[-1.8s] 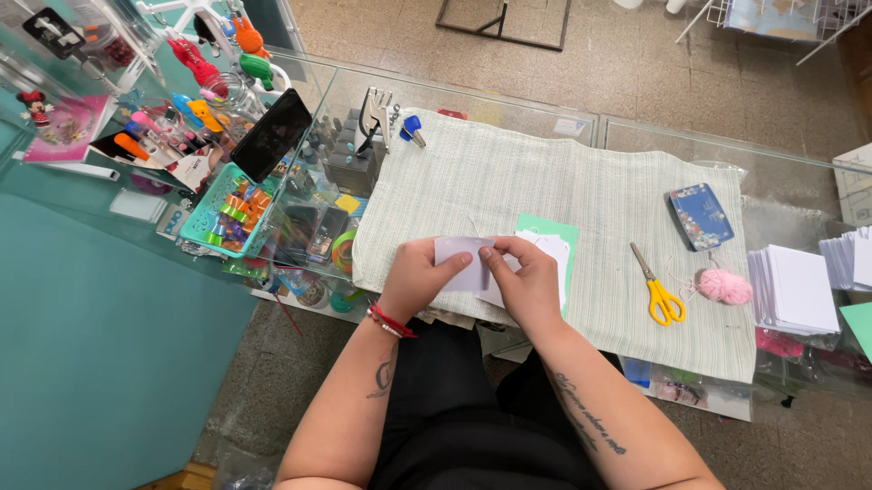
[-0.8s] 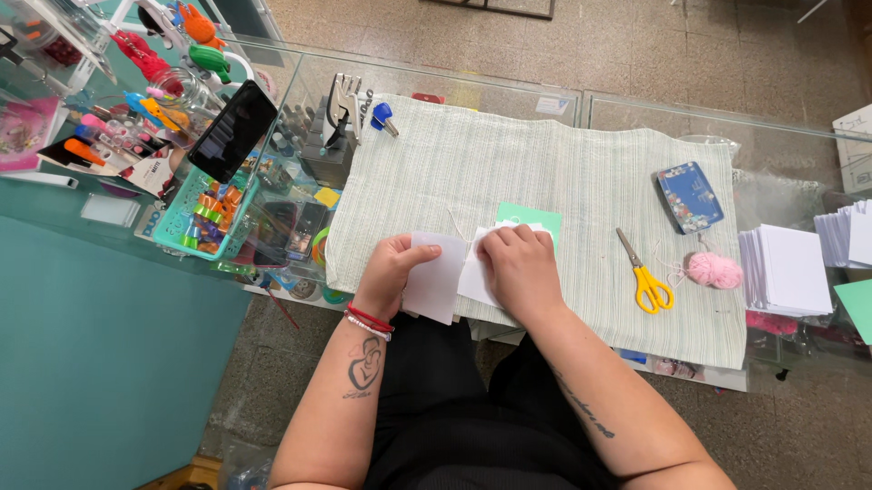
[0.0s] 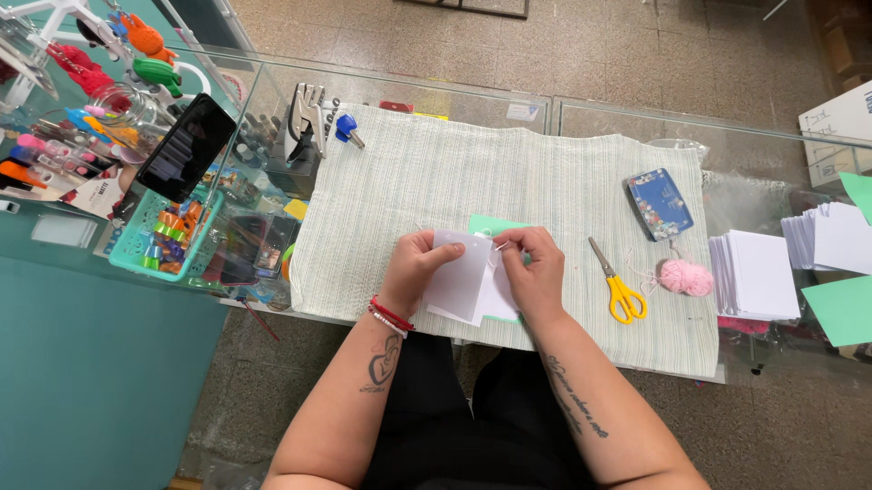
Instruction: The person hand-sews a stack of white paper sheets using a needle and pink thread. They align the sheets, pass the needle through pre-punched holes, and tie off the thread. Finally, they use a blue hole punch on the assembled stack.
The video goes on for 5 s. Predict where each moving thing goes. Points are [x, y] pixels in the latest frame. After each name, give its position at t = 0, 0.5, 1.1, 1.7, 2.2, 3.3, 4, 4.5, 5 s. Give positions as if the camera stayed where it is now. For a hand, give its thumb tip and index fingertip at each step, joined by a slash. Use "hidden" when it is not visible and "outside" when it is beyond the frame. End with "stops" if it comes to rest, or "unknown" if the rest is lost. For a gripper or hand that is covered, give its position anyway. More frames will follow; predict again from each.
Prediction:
length of pink thread: [501, 246] [493, 242] [486, 233] [485, 236] [485, 234] [485, 234] [483, 236] hidden hidden
right hand: [508, 243]/[496, 243] [498, 241]/[490, 232] [489, 245]/[480, 237] [482, 252]/[473, 247] [485, 251]/[475, 243] [486, 252]/[476, 246] [481, 256]/[479, 249] stops

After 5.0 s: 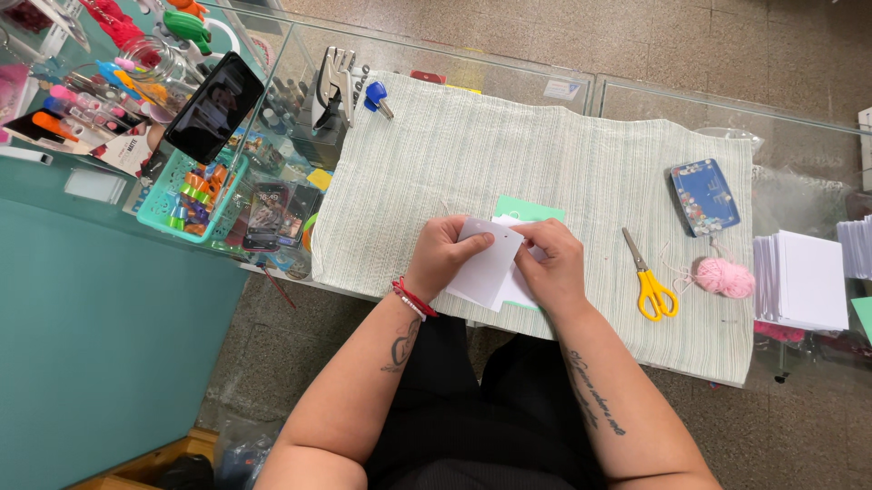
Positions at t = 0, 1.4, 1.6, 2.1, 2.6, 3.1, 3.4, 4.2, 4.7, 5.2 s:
length of pink thread: hidden [502, 233] [503, 235] [512, 218] hidden hidden hidden hidden hidden hidden
right hand: [509, 237]/[505, 233] [506, 240]/[506, 232] [508, 238]/[510, 229] [512, 242]/[528, 196] [518, 243]/[523, 199] [516, 239]/[519, 215] [520, 241]/[510, 229] [515, 241]/[520, 214] [512, 241]/[520, 215] [517, 244]/[514, 218]

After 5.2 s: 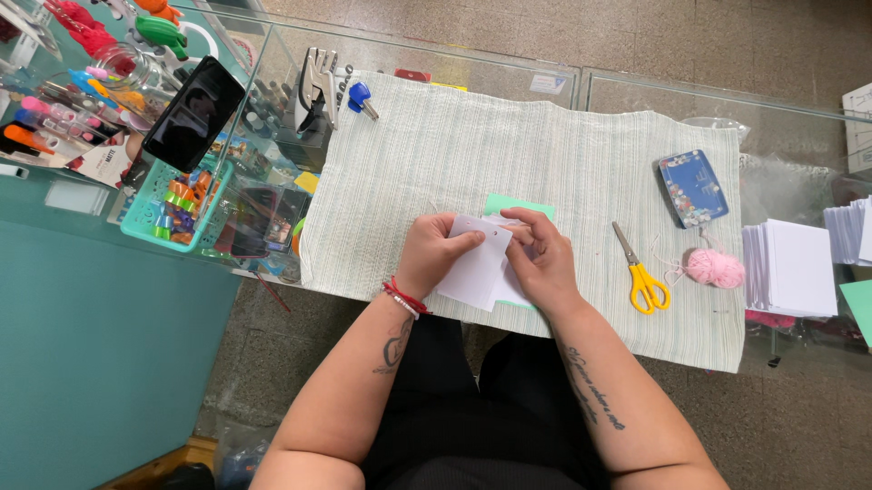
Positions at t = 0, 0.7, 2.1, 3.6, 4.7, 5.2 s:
left hand: [482, 238]/[477, 236] [485, 236]/[480, 233] [484, 225]/[477, 213] [496, 278]/[492, 285] [470, 230]/[470, 225] [471, 237]/[474, 217]
right hand: [507, 241]/[503, 216] [497, 234]/[495, 232] [509, 234]/[516, 195] [519, 234]/[513, 221] [487, 251]/[488, 222] [487, 250]/[493, 241]

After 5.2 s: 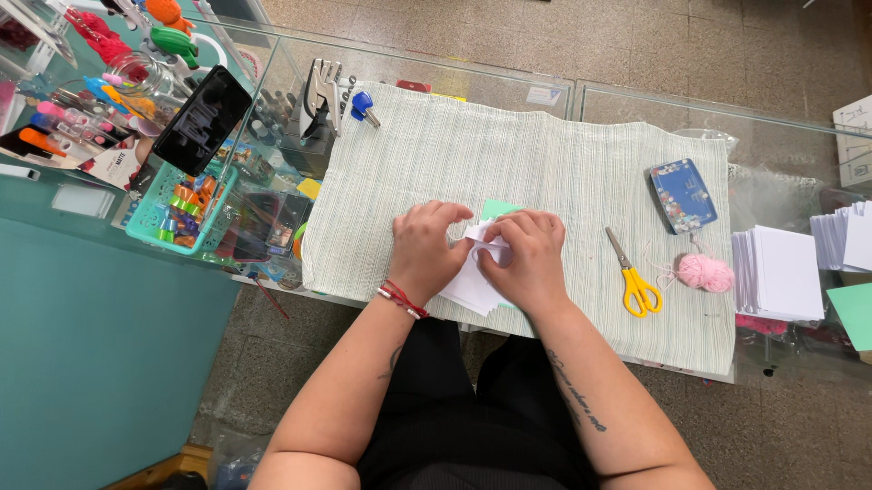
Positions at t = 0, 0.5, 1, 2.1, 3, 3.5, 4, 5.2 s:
length of pink thread: [478, 248] [478, 249] [476, 251] [473, 240] [481, 251] [483, 256] [486, 257] [497, 267]
left hand: [468, 239]/[471, 220] [461, 243]/[462, 251] [465, 236]/[466, 241] [437, 218]/[436, 223] [457, 210]/[468, 224] [472, 224]/[474, 214] [479, 226]/[482, 227] [481, 239]/[483, 235]

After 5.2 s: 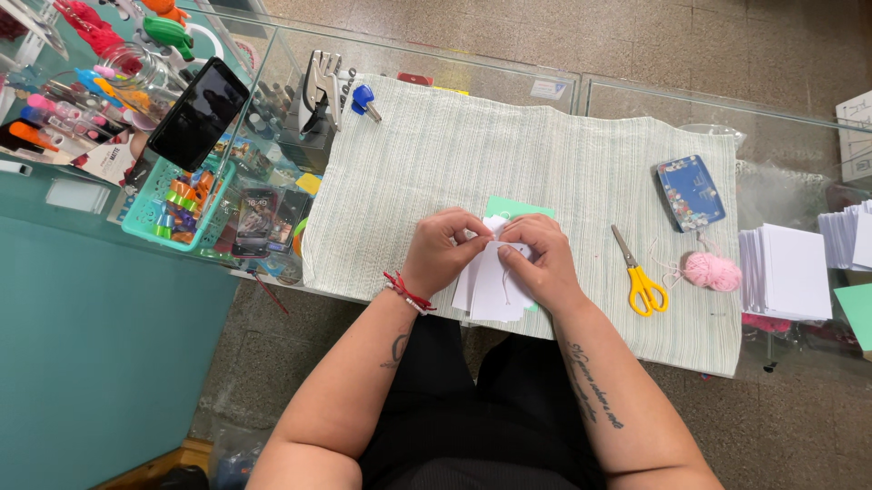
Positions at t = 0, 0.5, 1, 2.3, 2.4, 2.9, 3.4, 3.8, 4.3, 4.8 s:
left hand: [486, 238]/[488, 233] [484, 241]/[493, 237] [484, 242]/[495, 235] [486, 243]/[494, 240] [486, 241]/[493, 239] [484, 232]/[485, 230] [488, 233]/[489, 230] [493, 244]/[506, 222] [488, 226]/[491, 232] [497, 225]/[499, 226]
right hand: [498, 247]/[500, 249] [496, 248]/[498, 251] [499, 250]/[500, 252] [497, 247]/[503, 254] [497, 246]/[503, 253] [493, 239]/[497, 236] [492, 238]/[498, 242] [511, 241]/[518, 245] [549, 251]/[529, 236] [520, 273]/[522, 273]

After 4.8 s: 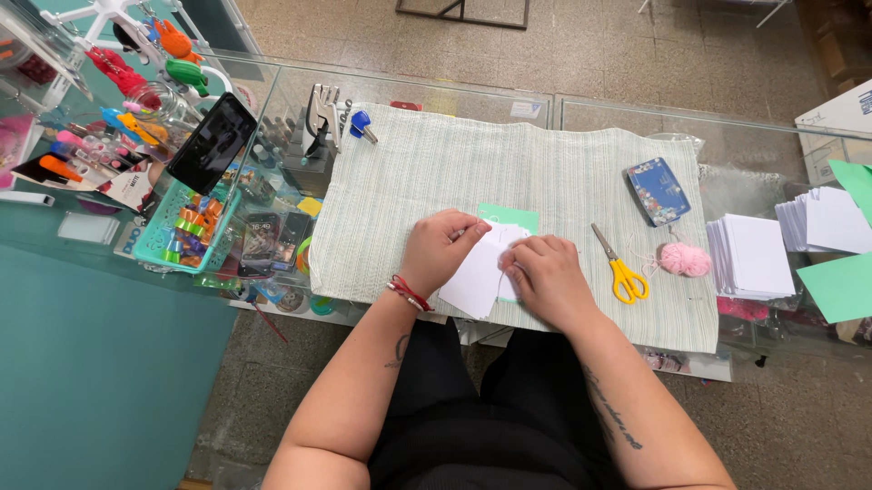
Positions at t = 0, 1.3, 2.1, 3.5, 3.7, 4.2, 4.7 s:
small bunch of white punched sheets: [471, 276] [471, 276] [480, 283] [474, 247] [469, 244] [477, 262] [482, 261]
white paper stack with green cover: [508, 252] [508, 252] [498, 271] [488, 234] [486, 237] [491, 258] [491, 263]
length of pink thread: [496, 253] [514, 233] [515, 204] [462, 219] [457, 221] [476, 234] [481, 222]
left hand: [484, 222]/[486, 224] [494, 217]/[498, 213] [513, 201]/[522, 211] [467, 205]/[481, 216] [461, 208]/[474, 221] [481, 225]/[487, 241] [487, 220]/[477, 247]
right hand: [508, 269]/[510, 269] [531, 237]/[529, 247] [493, 238]/[497, 209] [471, 259]/[477, 232] [504, 259]/[543, 216] [470, 275]/[480, 218] [471, 277]/[480, 229]

